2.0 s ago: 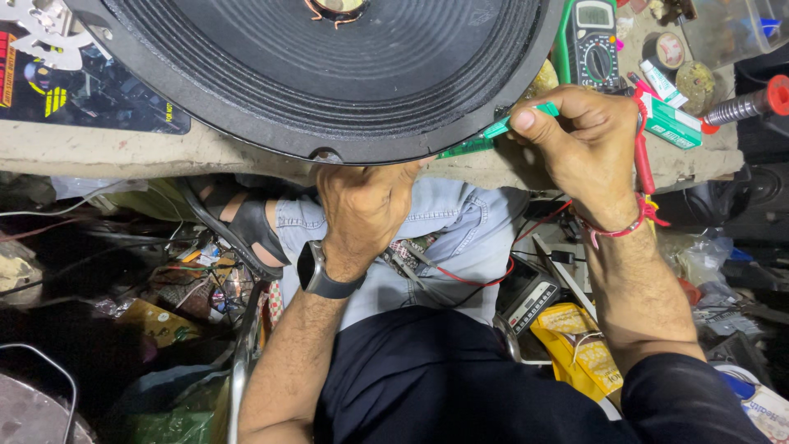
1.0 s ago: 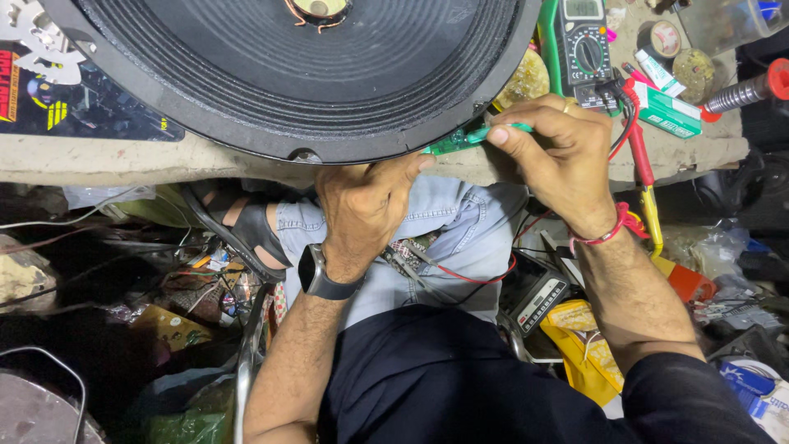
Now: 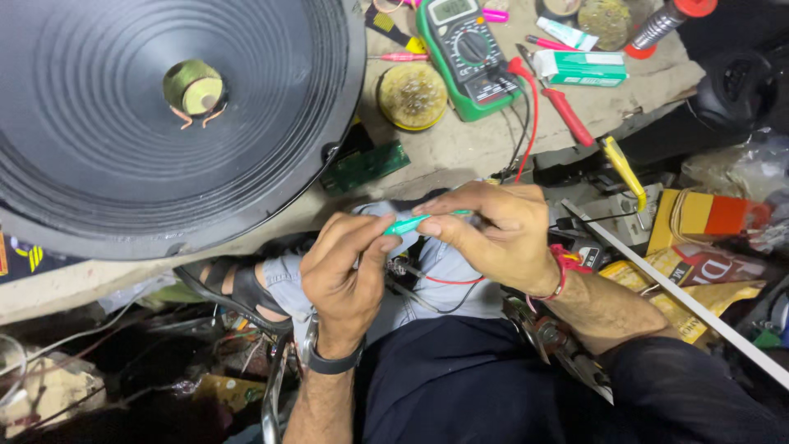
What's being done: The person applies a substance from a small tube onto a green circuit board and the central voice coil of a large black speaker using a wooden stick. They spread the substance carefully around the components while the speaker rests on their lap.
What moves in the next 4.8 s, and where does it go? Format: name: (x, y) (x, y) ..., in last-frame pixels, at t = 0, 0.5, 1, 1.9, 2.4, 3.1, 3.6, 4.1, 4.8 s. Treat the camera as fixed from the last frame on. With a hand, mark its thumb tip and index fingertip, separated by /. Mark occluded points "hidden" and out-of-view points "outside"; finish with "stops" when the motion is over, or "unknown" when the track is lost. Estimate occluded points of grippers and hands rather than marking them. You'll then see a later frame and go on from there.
small green tube: (436, 220) (481, 242) (506, 240) hidden hidden hidden (557, 7) stops
small green tube cap: (393, 228) (446, 250) (472, 248) hidden hidden hidden (520, 17) stops
green circuit board: (366, 168) (366, 168) (366, 168) (366, 168) (367, 169) (365, 194) stops
thin wooden stick: hidden hidden hidden hidden hidden (496, 66) (548, 195) (460, 219) (463, 205)
left hand: (396, 232)/(390, 217) (441, 246)/(440, 249) (476, 251)/(472, 248) (362, 202)/(325, 178) (367, 192)/(333, 168) (366, 213)/(336, 209) (368, 214)/(333, 197) (373, 215)/(344, 203) (370, 215)/(341, 197)
right hand: (432, 221)/(436, 209) (483, 242)/(481, 228) (510, 241)/(513, 230) unknown

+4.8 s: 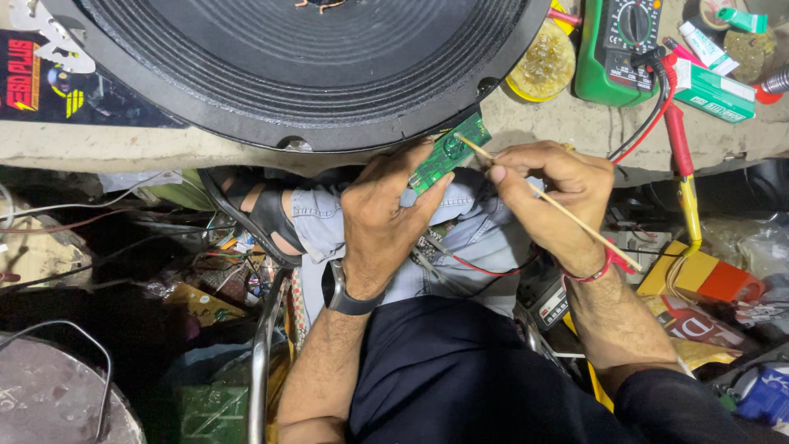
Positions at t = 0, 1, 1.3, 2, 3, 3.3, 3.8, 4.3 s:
thin wooden stick: (547, 201) (529, 208) (526, 210) (522, 211) (534, 211) (535, 201) (536, 205) (547, 197)
left hand: (447, 176)/(429, 145) (445, 174)/(425, 145) (446, 175)/(425, 147) (449, 175)/(425, 148) (451, 181)/(434, 164) (450, 180)/(433, 168) stops

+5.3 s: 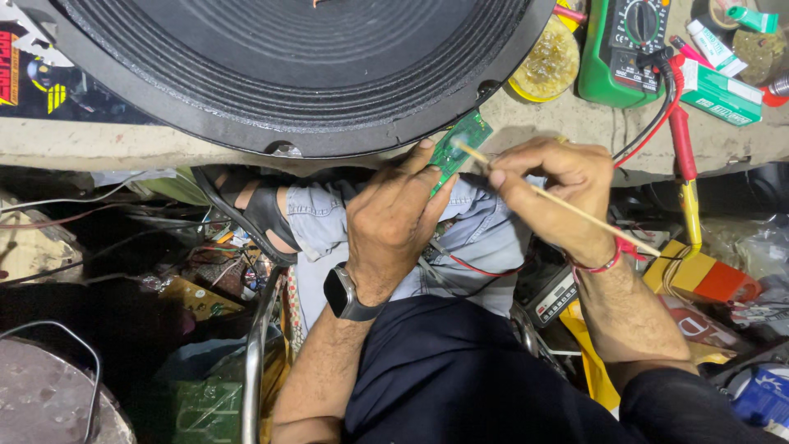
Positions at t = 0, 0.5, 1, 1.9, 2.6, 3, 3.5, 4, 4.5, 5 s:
thin wooden stick: (556, 199) (553, 204) (547, 202) (558, 201) (557, 205) (538, 212) (559, 211) (568, 200) (566, 194) (527, 216)

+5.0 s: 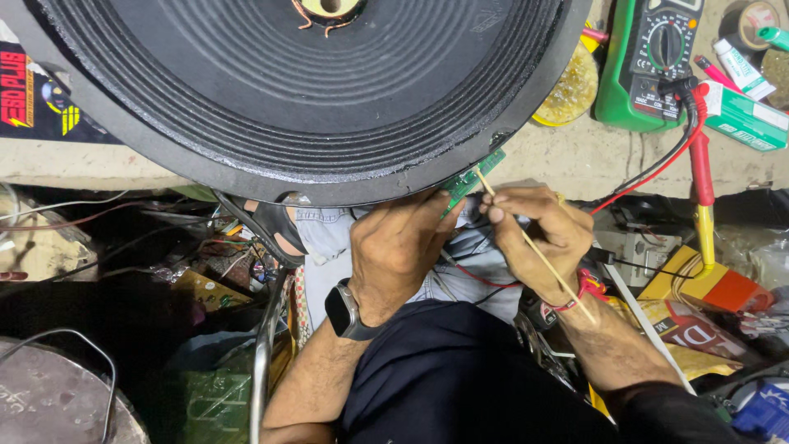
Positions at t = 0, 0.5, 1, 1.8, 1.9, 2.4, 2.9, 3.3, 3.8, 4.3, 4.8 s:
thin wooden stick: (535, 245) (524, 250) (532, 246) (538, 245) (550, 245) (555, 242) (560, 239) (550, 252) (531, 240) stops
right hand: (498, 211)/(504, 208) (501, 212)/(505, 208) (501, 201)/(507, 201) (505, 204)/(510, 202) (510, 203)/(517, 201) (510, 202)/(514, 199) (508, 198)/(507, 190) (516, 210)/(514, 202) (495, 207)/(500, 204) stops

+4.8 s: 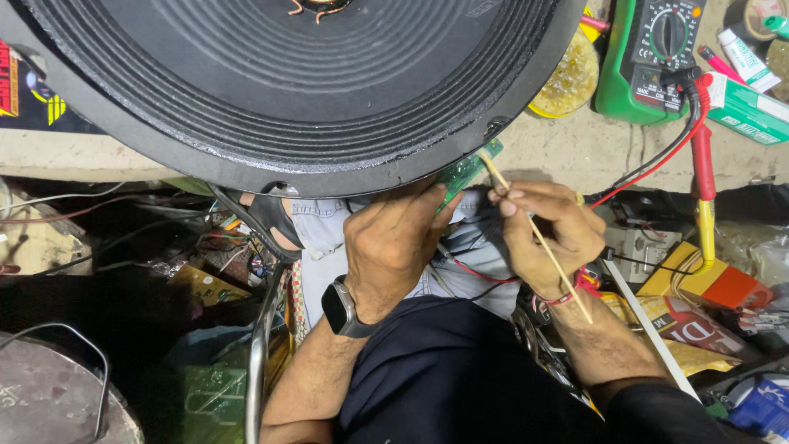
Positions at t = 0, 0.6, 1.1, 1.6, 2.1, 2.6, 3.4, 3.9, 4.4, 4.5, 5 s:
thin wooden stick: (536, 238) (508, 248) (523, 246) (543, 243) (547, 240) (527, 249) (538, 250) (529, 244) (531, 243) (521, 243) (512, 243)
left hand: (456, 201)/(440, 188) (457, 203)/(438, 205) (458, 203)/(437, 203) (459, 204)/(438, 204) (456, 203)/(438, 204) (455, 204)/(437, 205) (452, 204)/(434, 203) stops

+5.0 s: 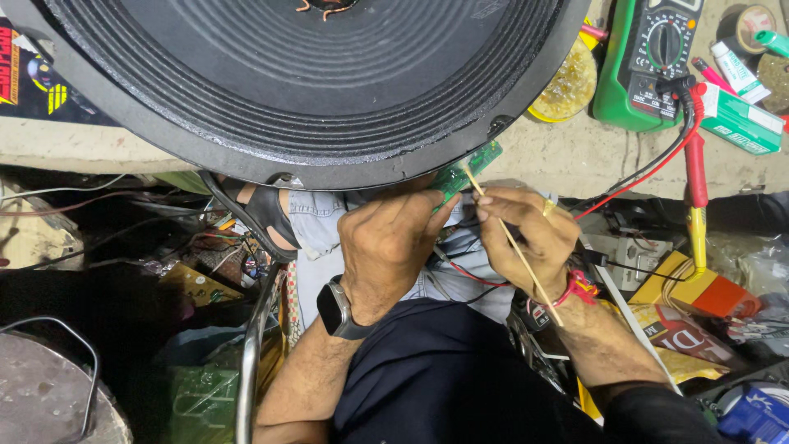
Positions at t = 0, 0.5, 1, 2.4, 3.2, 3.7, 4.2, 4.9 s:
green circuit board: (464, 171) (464, 169) (464, 170) (467, 178) (450, 185) (454, 181) (454, 182) (459, 177)
thin wooden stick: (513, 244) (531, 251) (532, 253) (553, 240) (548, 239) (545, 232) (526, 241) (508, 250)
right hand: (493, 201)/(497, 199) (508, 208)/(506, 201) (501, 208)/(500, 203) (506, 203)/(504, 197) (506, 204)/(503, 195) (512, 197)/(508, 191) (492, 199)/(494, 198) (485, 201)/(490, 206)

